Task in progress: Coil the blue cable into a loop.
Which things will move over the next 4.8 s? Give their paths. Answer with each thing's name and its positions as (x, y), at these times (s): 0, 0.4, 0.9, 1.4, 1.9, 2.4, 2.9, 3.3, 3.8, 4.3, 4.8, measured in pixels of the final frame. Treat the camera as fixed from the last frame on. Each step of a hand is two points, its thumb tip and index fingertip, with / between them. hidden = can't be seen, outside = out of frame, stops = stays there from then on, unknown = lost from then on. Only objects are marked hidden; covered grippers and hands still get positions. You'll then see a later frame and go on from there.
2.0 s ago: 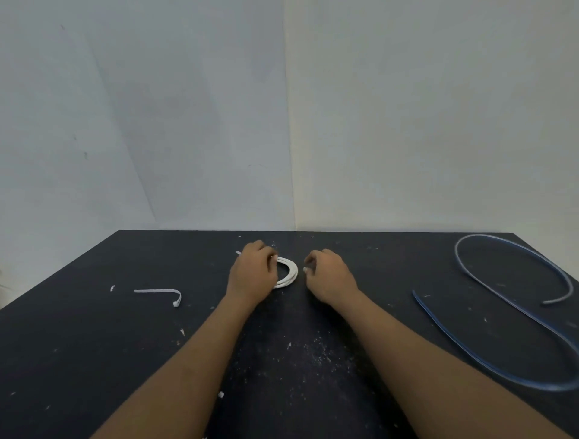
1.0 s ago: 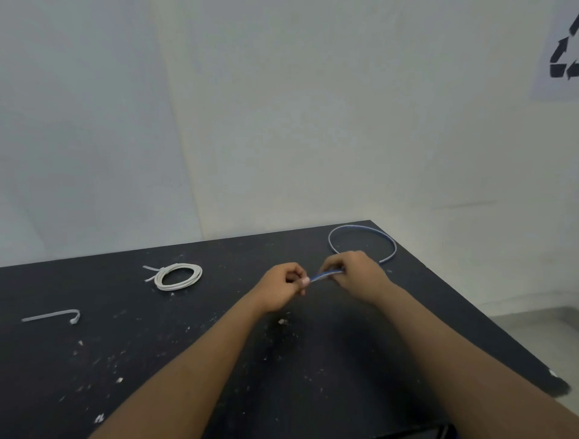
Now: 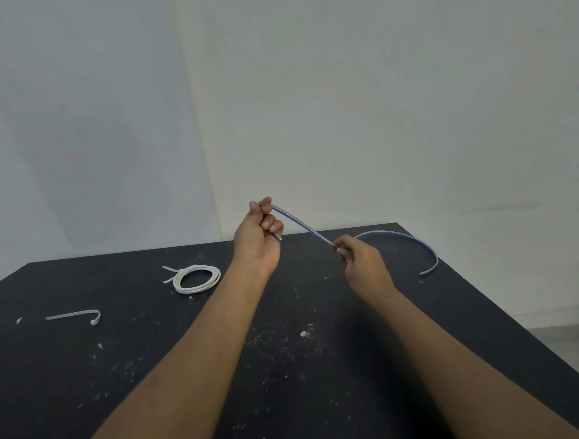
blue cable: (348, 240) (340, 252) (338, 256) (335, 264) (280, 234) (253, 256) (269, 250) (270, 237) (261, 247) (265, 227) (274, 248)
left hand: (257, 202)/(271, 200) (255, 217)/(264, 220) (256, 255)/(261, 270) (236, 272)/(243, 286) (232, 257)/(246, 268) (228, 250)/(239, 256) (244, 229)/(255, 235) (231, 190)/(246, 191) (232, 198)/(243, 207) (235, 233)/(243, 237) (258, 253)/(257, 248)
right hand: (345, 248)/(334, 252) (308, 262)/(298, 272) (274, 261)/(272, 258) (288, 265)/(274, 260) (255, 255)/(248, 256) (268, 247)/(259, 248) (289, 246)/(283, 252) (303, 243)/(295, 224) (281, 262)/(277, 255) (285, 200)/(283, 207) (324, 206)/(321, 219)

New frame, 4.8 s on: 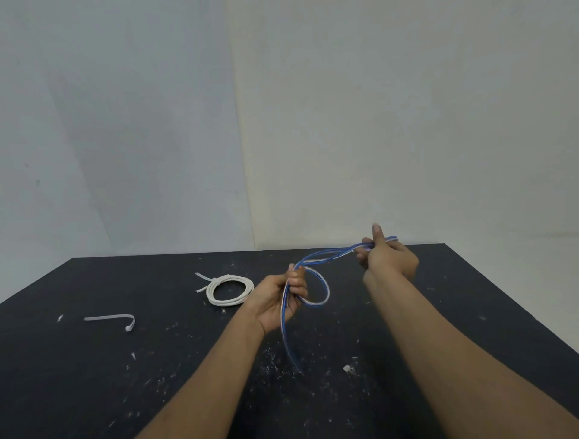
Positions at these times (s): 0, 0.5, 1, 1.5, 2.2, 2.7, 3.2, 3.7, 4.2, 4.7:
blue cable: (317, 267) (314, 253) (308, 259) (318, 261) (295, 269) (294, 275) (292, 287) (303, 290) (310, 285) (314, 283)
left hand: (299, 272)/(300, 266) (281, 255)/(286, 244) (277, 257)/(276, 245) (298, 262)/(297, 251) (270, 278)/(262, 267) (258, 265)/(259, 252) (275, 264)/(290, 263) (297, 270)/(304, 285) (300, 253)/(306, 269) (297, 242)/(312, 262)
right hand: (375, 225)/(371, 240) (358, 227)/(358, 245) (353, 230)/(351, 245) (373, 240)/(370, 247) (347, 280)/(327, 260) (337, 285)/(335, 280) (317, 262)/(314, 266) (309, 261)/(307, 264) (308, 251)/(312, 251) (311, 245)/(311, 245)

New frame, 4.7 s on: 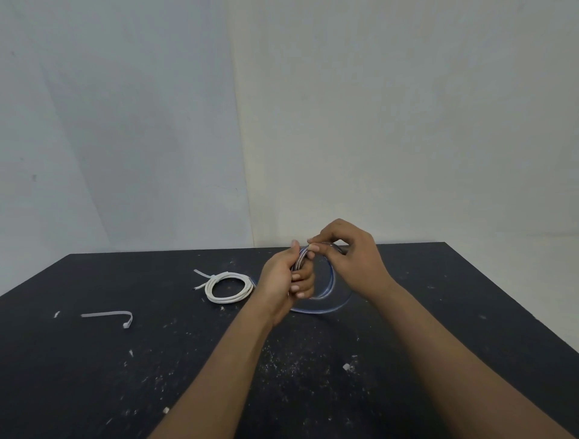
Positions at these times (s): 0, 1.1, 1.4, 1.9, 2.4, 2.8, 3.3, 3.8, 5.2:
blue cable: (315, 281) (286, 261) (297, 254) (312, 283) (320, 289) (304, 276) (291, 270) (293, 271) (279, 280)
left hand: (298, 239)/(313, 260) (250, 240)/(264, 247) (272, 243)/(294, 253) (301, 262)/(310, 270) (307, 258)/(316, 275) (289, 251)/(296, 261) (274, 248)/(277, 253) (274, 250)/(281, 256) (257, 252)/(265, 267)
right hand: (311, 243)/(312, 243) (316, 279)/(314, 277) (294, 282)/(317, 297) (313, 252)/(304, 239) (338, 237)/(340, 241) (328, 263)/(328, 252) (317, 266)/(315, 263) (315, 268)/(308, 264) (291, 257)/(284, 266)

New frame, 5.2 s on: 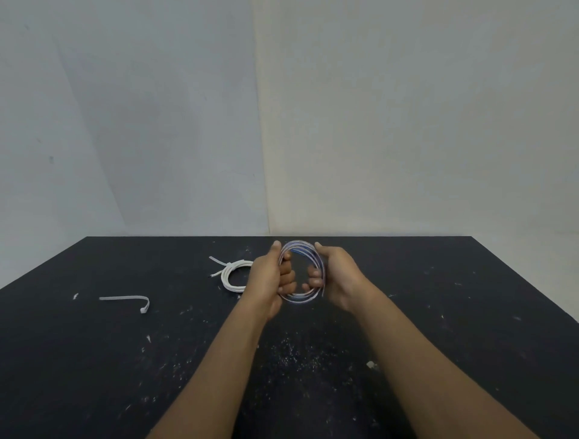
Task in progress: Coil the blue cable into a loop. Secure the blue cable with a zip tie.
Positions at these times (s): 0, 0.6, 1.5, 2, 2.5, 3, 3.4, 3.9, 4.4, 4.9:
blue cable: (300, 272) (300, 277) (308, 280) (300, 265) (299, 264) (293, 273) (279, 274) (216, 272) (106, 288) (112, 290)
white zip tie: (131, 298) (131, 298) (131, 298) (131, 298) (131, 298) (131, 298) (131, 298) (131, 298) (131, 298) (155, 287)
left hand: (277, 241)/(286, 257) (284, 248)/(293, 267) (293, 248)/(306, 265) (278, 249)/(279, 254) (271, 241)/(284, 254) (277, 248)/(279, 260) (263, 247)/(267, 260) (201, 246)/(209, 260) (80, 265)/(107, 272) (88, 269)/(111, 278)
right hand: (313, 248)/(305, 257) (312, 247)/(312, 244) (321, 254)/(318, 248) (319, 237)/(321, 241) (323, 249)/(324, 241) (299, 244)/(294, 242) (286, 250)/(287, 252) (245, 248)/(246, 247) (167, 300)/(140, 293) (156, 292)/(162, 293)

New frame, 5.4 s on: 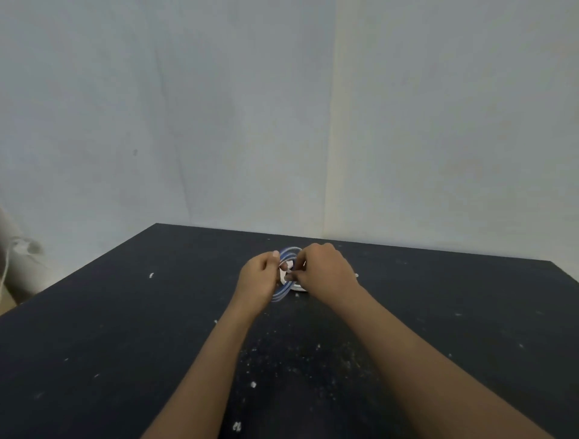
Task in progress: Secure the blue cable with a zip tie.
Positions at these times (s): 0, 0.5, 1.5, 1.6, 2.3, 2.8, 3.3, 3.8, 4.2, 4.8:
blue cable: (285, 274) (335, 290) (346, 290) (343, 292) (354, 299) (355, 297) (361, 298) (360, 297) (364, 293) (366, 297)
white zip tie: (289, 269) (335, 270) (342, 263) (338, 264) (360, 257) (361, 263) (366, 261) (368, 261) (372, 261) (376, 266)
left hand: (274, 250)/(281, 272) (332, 264)/(335, 290) (345, 262)/(343, 280) (340, 262)/(338, 279) (356, 261)/(368, 274) (359, 261)/(360, 280) (367, 258)/(374, 276) (367, 260)/(371, 278) (370, 265)/(374, 278) (367, 272)/(372, 284)
right hand: (289, 271)/(295, 271) (343, 281)/(350, 274) (349, 277)/(364, 276) (346, 278)/(356, 276) (366, 245)/(358, 265) (358, 258)/(360, 283) (367, 252)/(364, 277) (369, 257)/(367, 280) (376, 260)/(376, 277) (378, 264)/(375, 281)

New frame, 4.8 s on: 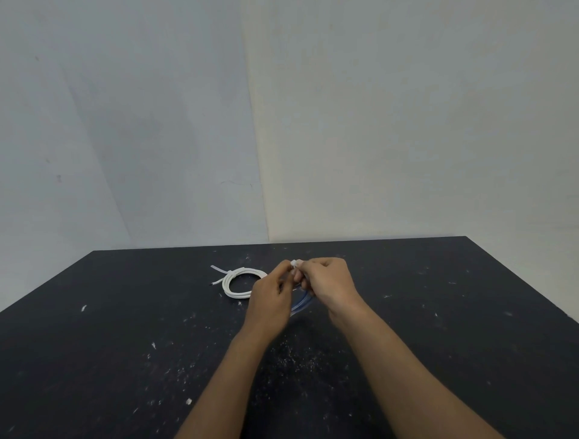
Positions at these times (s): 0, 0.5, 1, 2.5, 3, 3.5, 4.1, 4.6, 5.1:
blue cable: (293, 295) (299, 306) (298, 305) (312, 296) (319, 297) (318, 301) (308, 279) (313, 283) (304, 275)
white zip tie: (296, 264) (304, 279) (307, 282) (309, 268) (310, 268) (304, 263) (293, 258) hidden hidden
left hand: (292, 271)/(297, 281) (302, 271)/(313, 265) (304, 274)/(310, 280) (302, 251)/(299, 272) (313, 254)/(309, 268) (308, 265)/(312, 272) (285, 251)/(293, 265) (289, 255)/(307, 267) (280, 253)/(296, 265)
right hand: (299, 262)/(295, 279) (291, 255)/(294, 266) (296, 264)/(303, 270) (296, 242)/(290, 255) (298, 238)/(302, 257) (295, 252)/(300, 270) (316, 248)/(311, 260) (317, 246)/(316, 254) (320, 252)/(317, 256)

